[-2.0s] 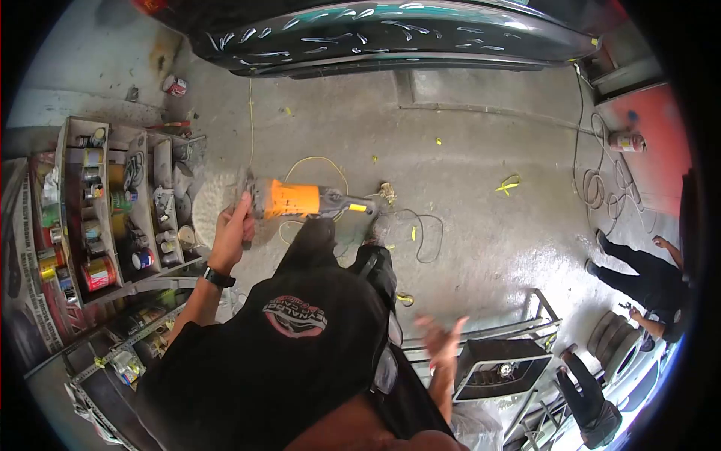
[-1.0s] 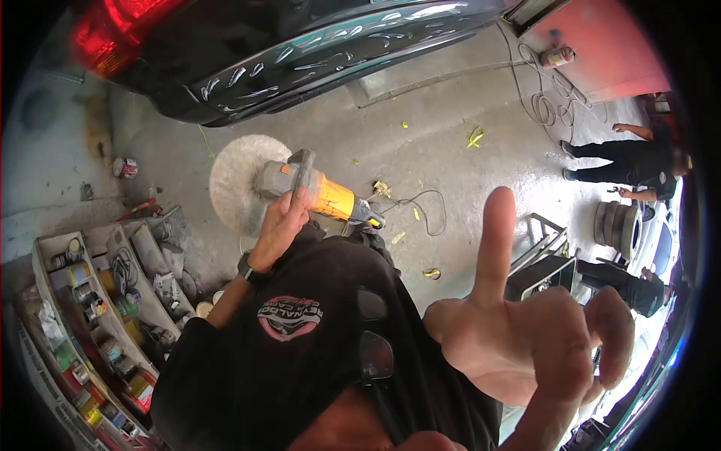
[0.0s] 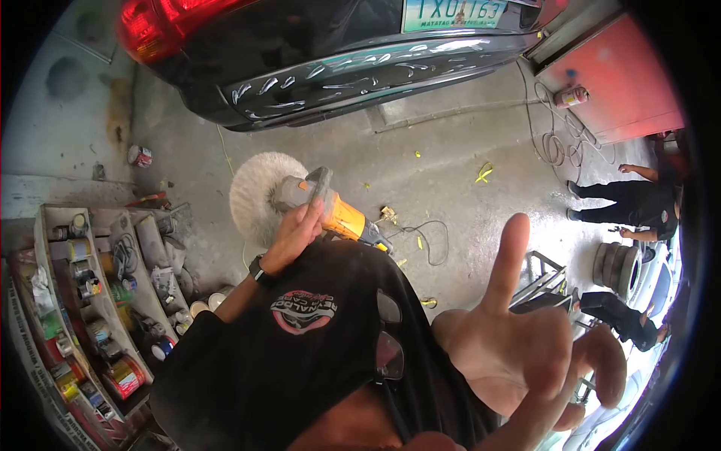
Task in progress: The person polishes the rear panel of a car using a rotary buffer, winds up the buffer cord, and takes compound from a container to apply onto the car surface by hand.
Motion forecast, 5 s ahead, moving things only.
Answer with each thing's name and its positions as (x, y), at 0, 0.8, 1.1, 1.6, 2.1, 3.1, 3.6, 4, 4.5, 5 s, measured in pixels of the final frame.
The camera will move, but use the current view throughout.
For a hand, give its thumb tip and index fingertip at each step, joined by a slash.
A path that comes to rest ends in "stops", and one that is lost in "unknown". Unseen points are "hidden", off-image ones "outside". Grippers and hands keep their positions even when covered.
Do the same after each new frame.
orange rotary buffer with white pad: (327, 209) (316, 178) (362, 175) (381, 173) (348, 160) (433, 111) (333, 147) (327, 141) (440, 111) (283, 151)
left hand: (317, 198)/(319, 224) (312, 184)/(307, 198) (346, 179)/(336, 196) (382, 179)/(373, 178) (333, 159)/(326, 156) (455, 100)/(428, 98) (326, 136)/(311, 135) (321, 127)/(307, 130) (460, 94)/(432, 93) (261, 146)/(253, 151)
right hand: (600, 375)/(620, 355) (460, 174)/(414, 144) (427, 183)/(413, 189) (428, 222)/(425, 230) (381, 207)/(374, 212) (437, 161)/(428, 174) (358, 189)/(364, 196) (354, 185)/(362, 195) (450, 157)/(431, 171) (319, 186)/(335, 194)

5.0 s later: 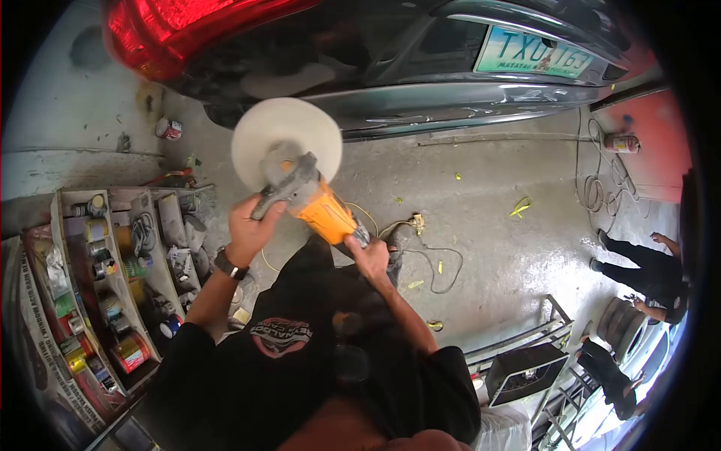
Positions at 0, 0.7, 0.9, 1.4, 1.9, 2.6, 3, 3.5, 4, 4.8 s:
orange rotary buffer with white pad: (310, 198) (505, 182) (537, 175) (505, 178) (353, 191) (480, 169) (342, 183) (311, 187) (434, 191) (562, 166)
left hand: (282, 205)/(273, 206) (532, 182)/(515, 172) (570, 176)/(548, 166) (524, 173)/(509, 163) (342, 190)/(325, 201) (485, 158)/(469, 148) (308, 182)/(301, 182) (269, 185)/(260, 201) (438, 180)/(414, 187) (587, 160)/(564, 154)
right hand: (345, 237)/(361, 241) (500, 229)/(481, 241) (528, 220)/(504, 226) (508, 227)/(486, 236) (389, 239)/(399, 255) (508, 233)/(489, 250) (398, 231)/(406, 248) (369, 227)/(386, 244) (456, 238)/(447, 255) (561, 213)/(538, 224)

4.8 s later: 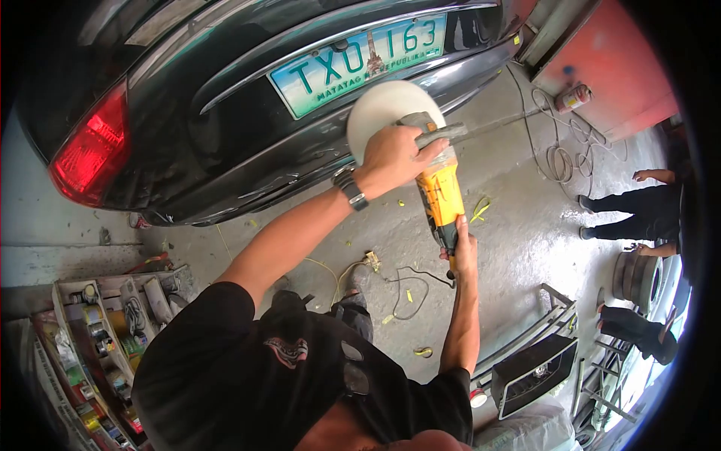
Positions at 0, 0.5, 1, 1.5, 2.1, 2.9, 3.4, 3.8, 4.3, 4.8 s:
orange rotary buffer with white pad: (434, 166) (378, 192) (308, 231) (227, 264) (221, 267) (186, 271) (227, 263) (184, 273) (241, 267) (166, 270)
left hand: (444, 147)/(412, 155) (369, 179)/(357, 174) (276, 230)/(271, 226) (189, 273)/(189, 271) (181, 279)/(181, 280) (157, 284)/(158, 285) (185, 277)/(185, 269) (150, 282)/(154, 288) (200, 278)/(201, 267) (132, 268)/(142, 265)
right hand: (462, 216)/(444, 236) (419, 241)/(409, 260) (358, 269)/(361, 284) (282, 291)/(300, 299) (275, 289)/(290, 295) (228, 288)/(252, 290) (284, 290)/(297, 301) (232, 292)/(258, 298) (291, 295)/(298, 301) (217, 299)/(246, 315)

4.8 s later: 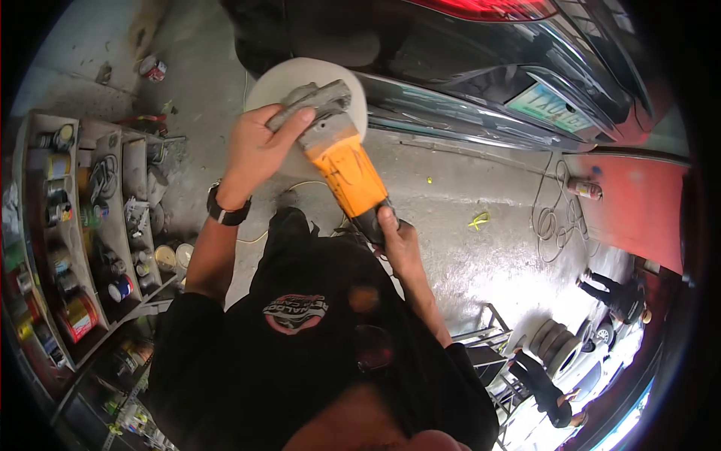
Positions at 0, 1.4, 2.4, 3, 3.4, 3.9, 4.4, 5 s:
orange rotary buffer with white pad: (332, 144) (357, 178) (301, 160) (429, 184) (493, 196) (541, 199) (463, 192) (340, 162)
left hand: (317, 115)/(304, 117) (364, 182)/(345, 178) (289, 163)/(277, 163) (460, 200)/(443, 193) (522, 209)/(512, 203) (565, 206)/(552, 194) (489, 199)/(471, 189) (324, 162)/(310, 163)
right hand: (386, 211)/(378, 236) (367, 217)/(367, 224) (326, 194)/(332, 201) (416, 219)/(406, 222) (472, 221)/(453, 227) (530, 229)/(506, 227) (454, 226)/(438, 233) (365, 205)/(368, 217)

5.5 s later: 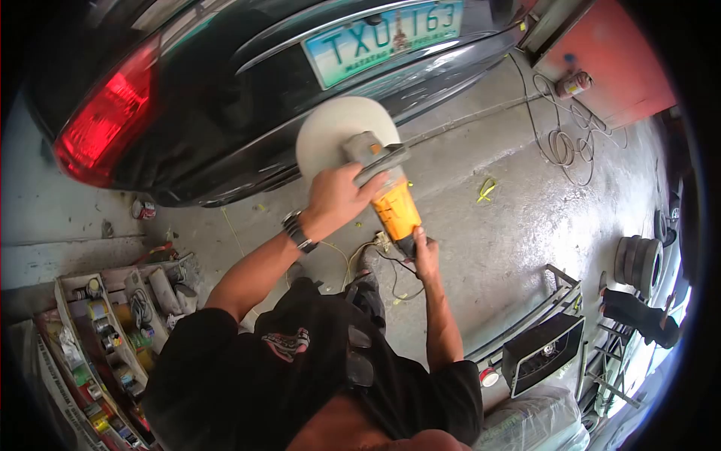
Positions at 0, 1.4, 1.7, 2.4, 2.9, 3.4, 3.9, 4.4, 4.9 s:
orange rotary buffer with white pad: (388, 188) (198, 250) (262, 235) (444, 149) (461, 128) (292, 221) (195, 260) (282, 276) (383, 217)
left hand: (385, 178)/(361, 184) (170, 259)/(171, 265) (226, 241)/(221, 245) (456, 134)/(429, 139) (474, 104)/(446, 116) (260, 230)/(253, 229) (170, 273)/(172, 276) (271, 283)/(263, 281) (384, 237)/(370, 232)
right hand: (417, 228)/(410, 248) (246, 271)/(276, 272) (317, 258)/(332, 268) (471, 197)/(453, 219) (503, 175)/(485, 200) (347, 251)/(353, 264) (239, 280)/(265, 276) (305, 306)/(307, 300) (383, 246)/(373, 250)

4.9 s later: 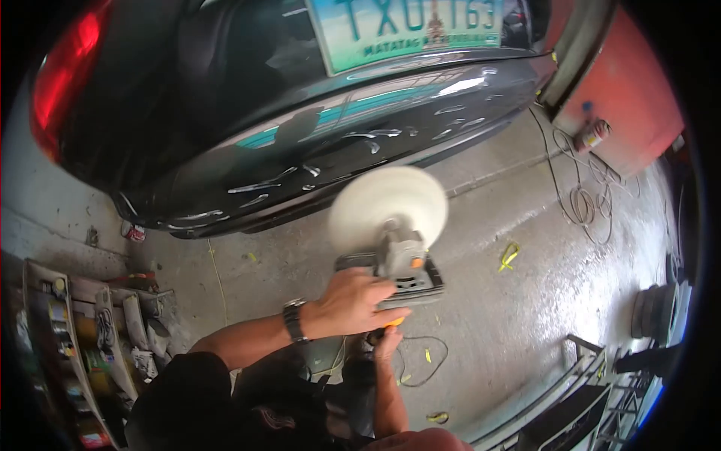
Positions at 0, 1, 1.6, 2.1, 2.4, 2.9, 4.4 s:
orange rotary buffer with white pad: (399, 282) (217, 273) (307, 255) (270, 274) (191, 285) (225, 282) (360, 242)
left hand: (401, 312)/(379, 303) (204, 313)/(188, 312) (298, 299)/(274, 283) (244, 319)/(224, 310) (169, 311)/(161, 310) (202, 320)/(189, 313) (386, 278)/(359, 263)
right hand: (393, 323)/(378, 327) (259, 291)/(269, 277) (350, 284)/(338, 267) (323, 298)/(323, 281) (242, 308)/(261, 287) (269, 312)/(283, 298) (381, 275)/(356, 265)

